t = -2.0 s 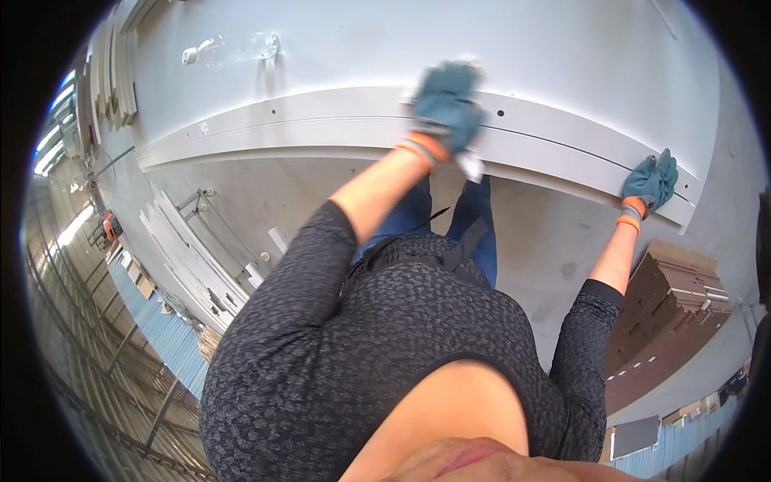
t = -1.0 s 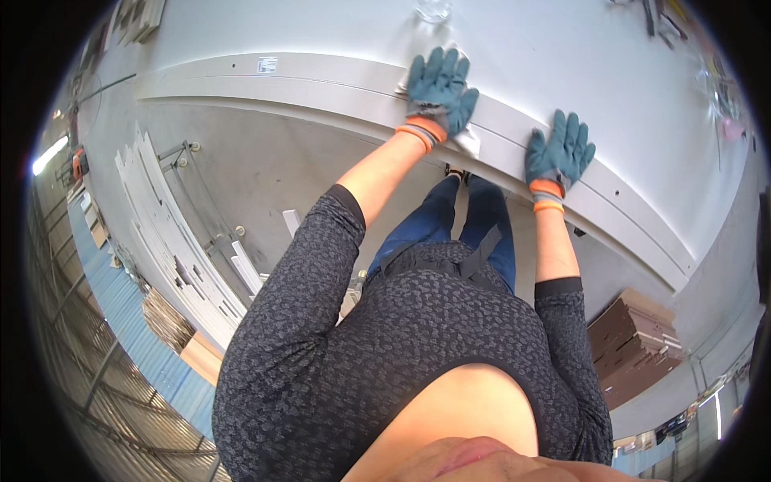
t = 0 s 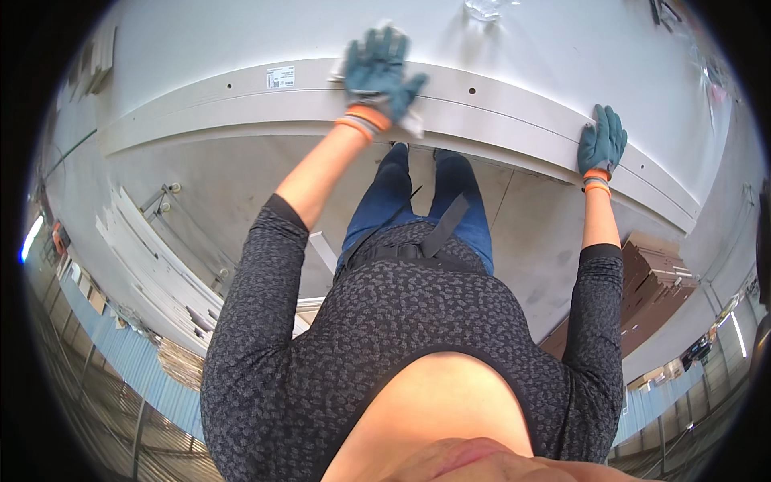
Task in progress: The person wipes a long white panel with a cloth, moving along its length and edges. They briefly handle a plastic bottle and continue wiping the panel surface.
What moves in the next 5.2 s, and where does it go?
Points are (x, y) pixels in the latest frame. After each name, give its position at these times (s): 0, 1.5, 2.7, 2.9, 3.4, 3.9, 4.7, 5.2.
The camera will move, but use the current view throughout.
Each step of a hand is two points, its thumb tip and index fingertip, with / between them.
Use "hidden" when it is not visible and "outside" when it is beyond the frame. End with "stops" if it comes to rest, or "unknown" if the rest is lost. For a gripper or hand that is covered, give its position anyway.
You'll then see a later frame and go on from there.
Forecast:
white wiping cloth: (379, 82) (368, 88) (227, 99) (240, 90) (204, 105) (137, 124) (140, 126) (122, 137)
left hand: (426, 78)/(406, 33) (421, 88)/(393, 49) (255, 82)/(232, 59) (275, 87)/(247, 63) (215, 88)/(198, 75) (131, 108)/(124, 109) (147, 114)/(135, 105) (109, 125)/(116, 127)
right hand: (589, 124)/(598, 107) (565, 107)/(581, 92) (444, 66)/(457, 44) (294, 74)/(302, 48) (291, 76)/(301, 51) (307, 68)/(320, 44) (159, 108)/(159, 91) (158, 105)/(162, 89)

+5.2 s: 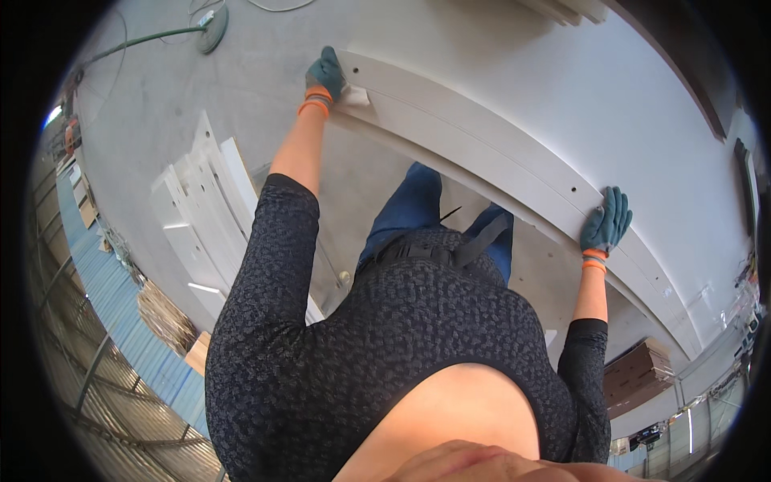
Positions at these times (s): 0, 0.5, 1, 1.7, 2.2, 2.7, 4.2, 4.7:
white wiping cloth: (347, 92) (299, 104) (266, 154) (259, 148) (265, 155) (400, 137) (330, 68) (338, 60)
left hand: (333, 50)/(332, 61) (285, 96)/(300, 95) (260, 147)/(260, 150) (235, 131)/(238, 133) (213, 143)/(221, 133) (363, 197)/(369, 187) (335, 77)/(328, 68) (344, 64)/(338, 57)
right hand: (601, 205)/(608, 186) (600, 200)/(608, 183) (566, 148)/(575, 132) (442, 143)/(443, 120) (321, 168)/(302, 128) (402, 139)/(392, 123) (545, 137)/(561, 127) (547, 140)/(563, 130)

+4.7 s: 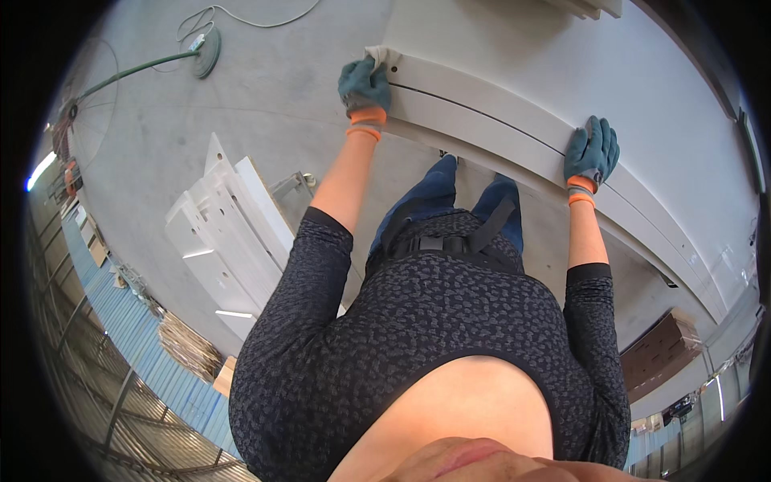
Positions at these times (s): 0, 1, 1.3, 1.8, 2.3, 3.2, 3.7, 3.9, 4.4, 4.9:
white wiping cloth: (375, 60) (457, 115) (413, 83) (415, 82) (399, 75) (399, 75) (396, 75) (396, 73) (399, 74) (386, 67)
left hand: (382, 64)/(375, 57) (489, 124)/(487, 116) (412, 89)/(410, 87) (418, 89)/(413, 84) (405, 80)/(395, 75) (405, 67)/(399, 68) (406, 67)/(398, 68) (407, 67)/(398, 67) (406, 66)/(398, 68) (395, 71)/(383, 66)
right hand: (582, 130)/(594, 119) (493, 143)/(524, 100) (492, 143)/(525, 102) (497, 137)/(524, 101) (490, 111)/(495, 109) (480, 104)/(486, 104) (481, 102)/(488, 101) (487, 101)/(492, 101) (483, 98)/(488, 97) (498, 102)/(497, 81)

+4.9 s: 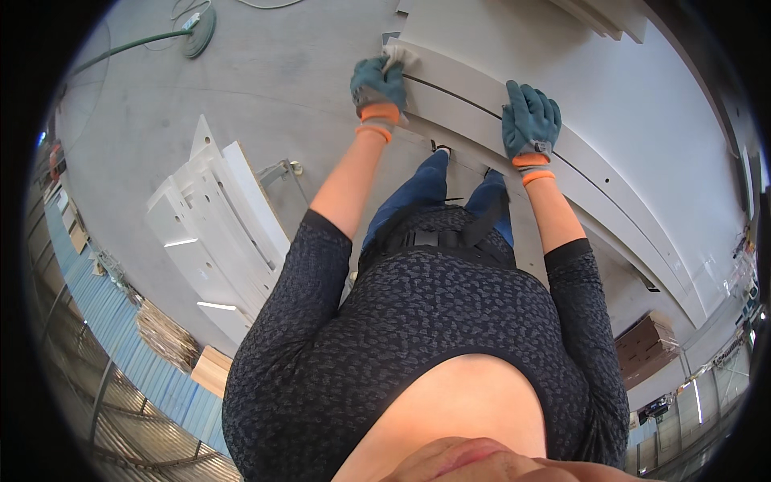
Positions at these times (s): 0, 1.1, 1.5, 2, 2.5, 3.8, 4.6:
white wiping cloth: (396, 59) (368, 86) (382, 63) (384, 59) (370, 72) (354, 101) (350, 75)
left hand: (406, 64)/(393, 58) (369, 76)/(363, 79) (389, 62)/(380, 59) (389, 46)/(394, 41) (371, 55)/(376, 45) (338, 74)/(340, 68) (345, 49)/(351, 44)

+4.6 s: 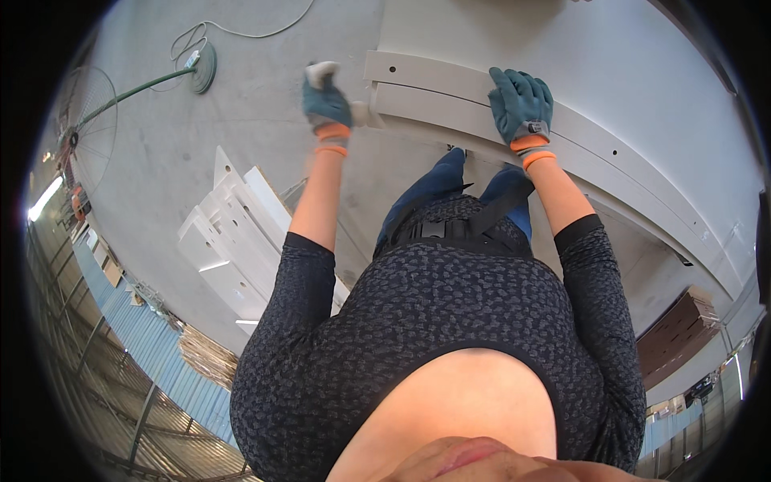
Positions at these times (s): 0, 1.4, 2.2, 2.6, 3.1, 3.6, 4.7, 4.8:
white wiping cloth: (337, 94) outside stops
left hand: (327, 71)/(332, 65) (542, 156)/(556, 121) (543, 129)/(535, 91) (545, 130)/(535, 91) (544, 129)/(535, 89) (539, 159)/(547, 115) (512, 171)/(534, 140) (517, 179)/(538, 146)
right hand: (495, 91)/(495, 71) (629, 182)/(651, 184) (615, 142)/(614, 141) (611, 135)/(609, 136) (619, 144)/(626, 129) (659, 197)/(676, 223) (650, 204)/(645, 215) (659, 212)/(654, 217)

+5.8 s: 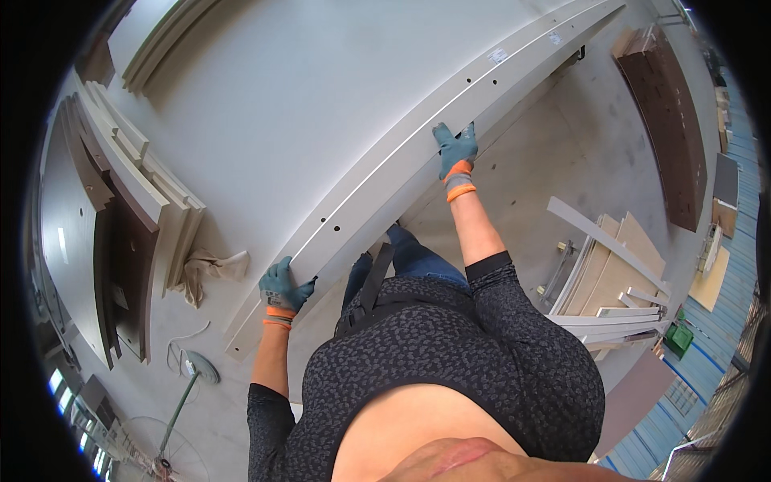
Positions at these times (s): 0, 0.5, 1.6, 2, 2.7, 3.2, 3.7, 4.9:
long white panel: (519, 40) (519, 40) (519, 40) (519, 40) (574, 31) (528, 73) (557, 58) (557, 91)
long white panel: (536, 52) (526, 45) (553, 19) (542, 21) (579, 28) (539, 72) (596, 60) (602, 84)
left hand: (310, 281)/(288, 256) (307, 279)/(283, 256) (313, 265)/(287, 235) (310, 263)/(285, 239) (330, 303)/(304, 279) (388, 248)/(356, 216) (406, 229)/(382, 233) (453, 228)/(424, 227)
right hand: (436, 125)/(465, 120) (429, 127)/(457, 119) (425, 101)/(449, 76) (370, 230)/(369, 227) (505, 84)/(488, 77) (478, 114)/(470, 108) (507, 86)/(531, 64) (636, 44)/(628, 39)

